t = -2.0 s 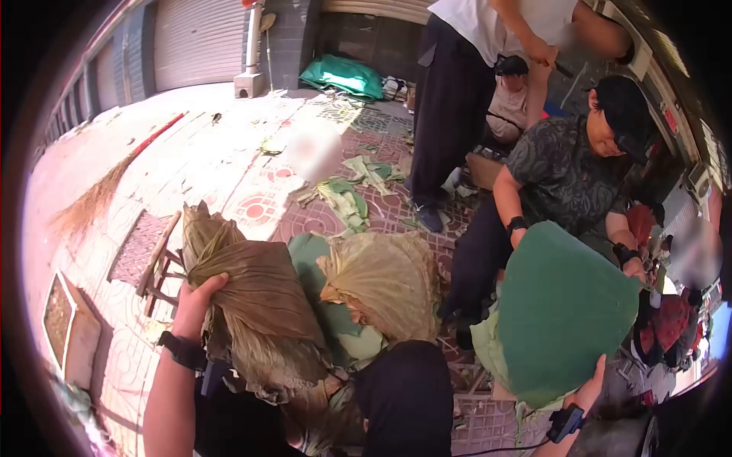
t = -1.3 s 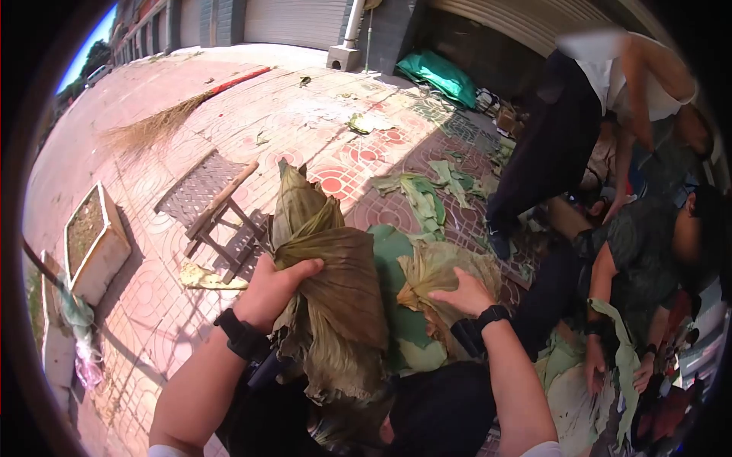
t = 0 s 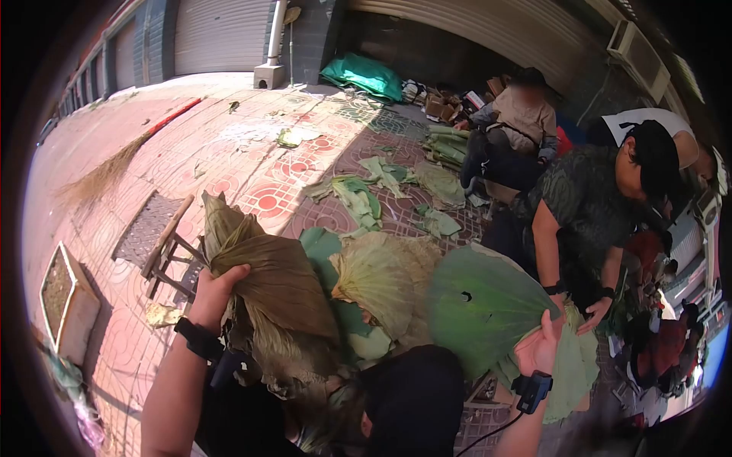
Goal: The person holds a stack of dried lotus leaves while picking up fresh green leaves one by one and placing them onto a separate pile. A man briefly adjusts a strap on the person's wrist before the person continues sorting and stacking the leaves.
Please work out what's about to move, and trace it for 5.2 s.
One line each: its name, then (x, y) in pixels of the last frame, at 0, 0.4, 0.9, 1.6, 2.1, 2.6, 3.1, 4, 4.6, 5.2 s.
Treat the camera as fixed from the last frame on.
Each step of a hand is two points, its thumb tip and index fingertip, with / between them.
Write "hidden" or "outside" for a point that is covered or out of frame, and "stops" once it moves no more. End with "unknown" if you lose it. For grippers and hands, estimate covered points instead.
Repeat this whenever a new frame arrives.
bundle of dried brown lotus leaves: (269, 295) (282, 296) (286, 295) (259, 289) (247, 281) (190, 291) (177, 291) (225, 294) (265, 296) (276, 294)
green and tan lotus leaf with a hole: (486, 306) (567, 380) (570, 383) (571, 343) hidden hidden hidden hidden hidden hidden
large blue-green lotus leaf: (326, 272) (326, 272) (326, 272) (326, 272) (326, 272) (326, 272) (303, 275) (513, 298) (572, 383) (561, 365)
left hand: (244, 267)/(240, 261) (252, 267)/(249, 258) (250, 267)/(249, 256) (234, 268)/(233, 259) (233, 263)/(234, 257) (167, 277)/(168, 269) (156, 277)/(158, 273) (199, 265)/(198, 258) (236, 261)/(235, 252) (252, 265)/(253, 254)
right hand: (547, 311)/(534, 301) (621, 381)/(613, 367) (619, 376)/(613, 369) (594, 324)/(586, 318) (356, 267)/(363, 245) (302, 323)/(293, 279) (292, 309)/(283, 290) (588, 288)/(575, 270) (613, 381)/(612, 366) (614, 348)/(613, 338)

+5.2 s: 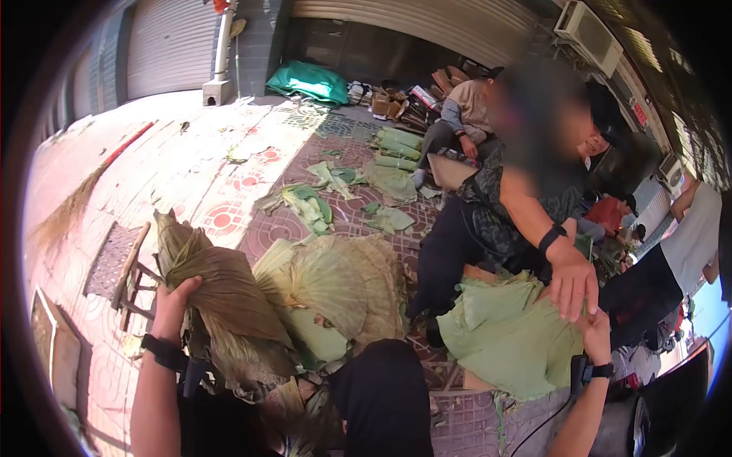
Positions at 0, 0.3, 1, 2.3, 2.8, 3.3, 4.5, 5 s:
bundle of dried brown lotus leaves: (223, 306) (213, 305) (201, 298) (228, 311) (231, 314) (233, 318) (206, 300) (160, 309)
small folded green and tan lotus leaf: (332, 286) (332, 286) (326, 273) (420, 286) (457, 304) (548, 352) hidden hidden
left hand: (197, 281)/(198, 271) (196, 285)/(199, 276) (191, 286)/(194, 278) (203, 285)/(200, 279) (204, 284)/(204, 277) (200, 286)/(199, 278) (194, 281)/(197, 277) (149, 295)/(152, 288)
right hand: (582, 318)/(579, 308) (574, 299)/(582, 286) (292, 305)/(298, 269) (455, 289)/(446, 281) (485, 319)/(491, 301) (580, 345)/(581, 339) (304, 275)/(296, 254) (262, 303)/(263, 270)

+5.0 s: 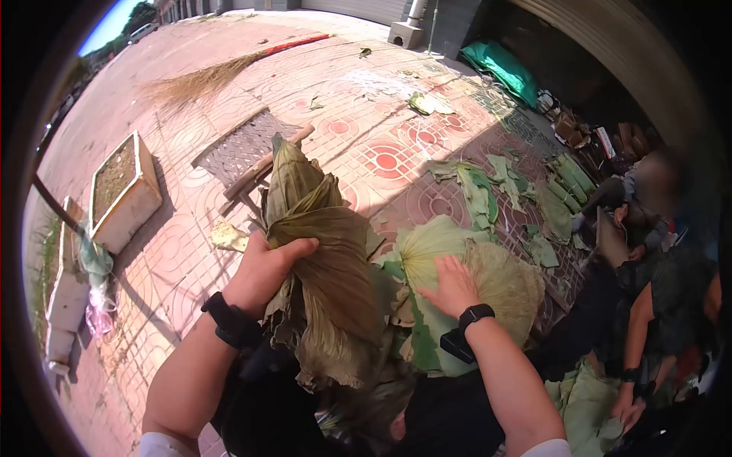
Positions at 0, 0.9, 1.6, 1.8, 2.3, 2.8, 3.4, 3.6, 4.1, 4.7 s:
bundle of dried brown lotus leaves: (320, 265) (295, 260) (308, 259) (310, 262) (356, 281) (372, 275) (372, 268) (367, 266) (390, 294) (389, 243)
large green lotus leaf with pale underside: (429, 280) (424, 257) (425, 257) (405, 255) (589, 435) outside outside outside outside hidden
left hand: (314, 241)/(318, 229) (294, 234)/(296, 222) (303, 229)/(297, 223) (303, 235)/(302, 226) (346, 241)/(341, 227) (359, 224)/(359, 212) (350, 216)/(351, 208) (352, 221)/(353, 210) (388, 258)/(383, 243) (428, 308)/(429, 262)
right hand: (423, 291)/(440, 256) (405, 288)/(419, 263) (404, 253)/(406, 245) (465, 218)/(461, 206) outside/(649, 450) outside outside outside outside (437, 427)/(479, 354)

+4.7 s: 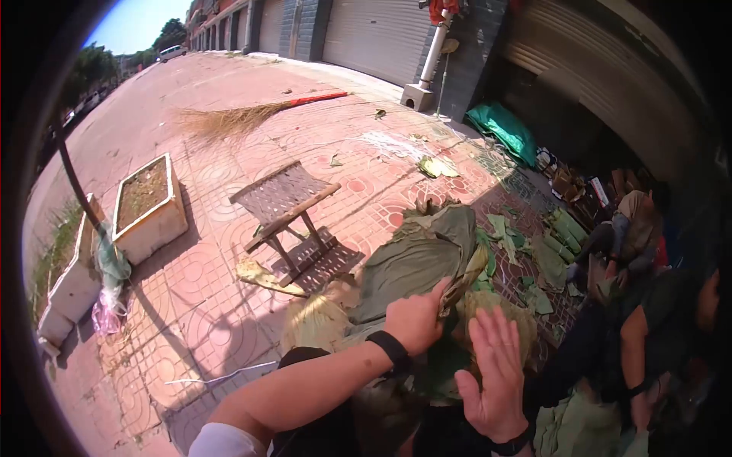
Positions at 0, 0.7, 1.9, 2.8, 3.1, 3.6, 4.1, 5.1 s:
bundle of dried brown lotus leaves: (414, 272) (420, 292) (422, 312) (406, 304) (404, 310) (420, 307) (419, 299) (357, 281)
folded green and tan lotus leaf: (498, 320) (498, 320) (583, 403) outside outside (589, 456) (589, 446) (589, 446)
left hand: (441, 317)/(441, 286) (414, 289)/(406, 280) (413, 285)/(404, 274) (384, 271)/(382, 260) (391, 276)/(385, 261) (419, 283)/(397, 273) (416, 282)/(414, 277) (343, 256)/(336, 248)
right hand: (455, 374)/(477, 323) (526, 313)/(535, 305) (616, 452)/(607, 450) outside outside (608, 386)/(619, 370) (494, 319)/(509, 303) (428, 339)/(439, 301)

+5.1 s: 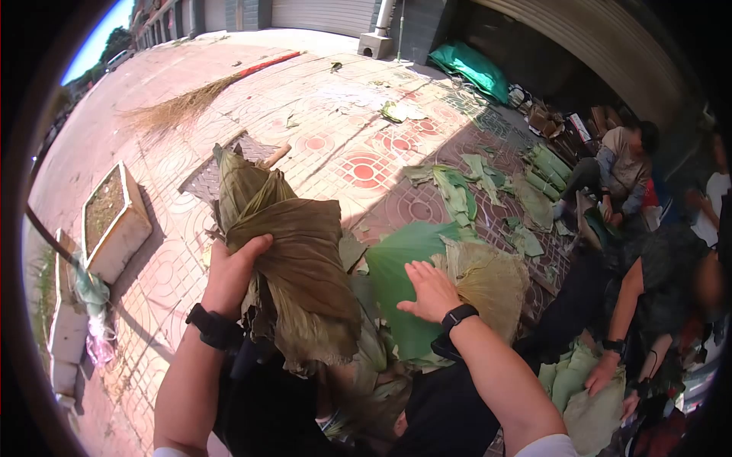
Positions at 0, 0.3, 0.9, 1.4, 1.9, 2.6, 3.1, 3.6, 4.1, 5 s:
bundle of dried brown lotus leaves: (292, 263) (263, 257) (267, 251) (299, 270) (345, 271) (346, 277) (335, 283) (338, 272) (331, 265) (370, 286)
large green lotus leaf with ragged edge: (406, 280) (406, 280) (410, 260) (484, 236) (595, 397) (579, 406) (590, 403) (592, 398) (592, 398) hidden
small dull green and tan lotus leaf: (489, 286) (489, 286) (489, 286) (489, 286) (489, 286) (489, 286) (489, 286) (489, 286) (484, 283) (589, 375)
left hand: (266, 237)/(262, 226) (239, 233)/(239, 224) (249, 230)/(247, 225) (265, 234)/(259, 223) (318, 230)/(309, 210) (324, 236)/(317, 219) (321, 240)/(311, 235) (328, 243)/(328, 238) (322, 241)/(325, 235) (356, 249)/(352, 239)
right hand: (402, 309)/(410, 262) (368, 293)/(390, 249) (377, 265)/(382, 258) (574, 269)/(559, 251) (634, 415)/(635, 408) (624, 423)/(628, 421) (638, 397)/(660, 391) (465, 303)/(486, 273) (467, 286)/(471, 279) (614, 430)/(619, 425)

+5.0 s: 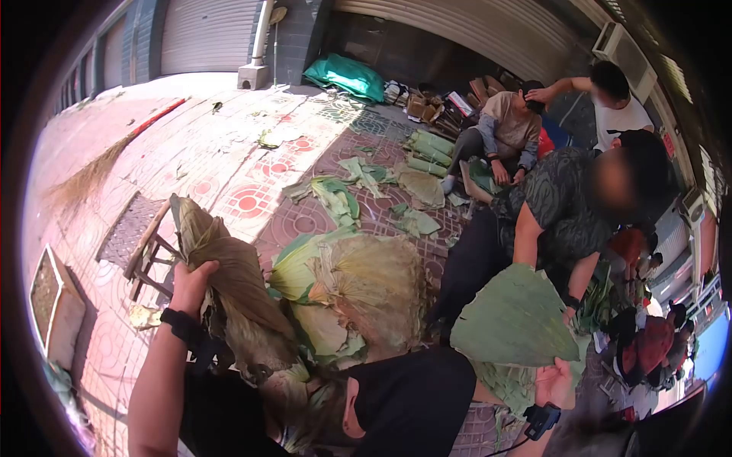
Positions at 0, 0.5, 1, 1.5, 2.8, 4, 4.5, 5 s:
bundle of dried brown lotus leaves: (234, 291) (243, 296) (223, 290) (206, 286) (204, 288) (229, 289) (235, 291) (227, 286)
small dull green and tan lotus leaf: (515, 320) (574, 375) (561, 335) hidden hidden hidden hidden hidden
bright green lotus leaf with yellowish underside: (300, 263) (300, 263) (300, 263) (300, 263) (275, 249) (575, 373) (550, 357) (565, 353)
left hand: (213, 263)/(212, 257) (216, 260)/(214, 253) (208, 260)/(198, 262) (196, 264)/(199, 256) (188, 261)/(188, 259) (206, 262)/(203, 250) (213, 264)/(202, 257) (212, 263)/(202, 262)
right hand: (559, 360)/(564, 354) (598, 391)/(608, 378) (579, 343)/(587, 336) (336, 255)/(336, 236) (297, 231)/(291, 225) (619, 364)/(620, 354) (605, 345)/(610, 334) (378, 259)/(387, 244)

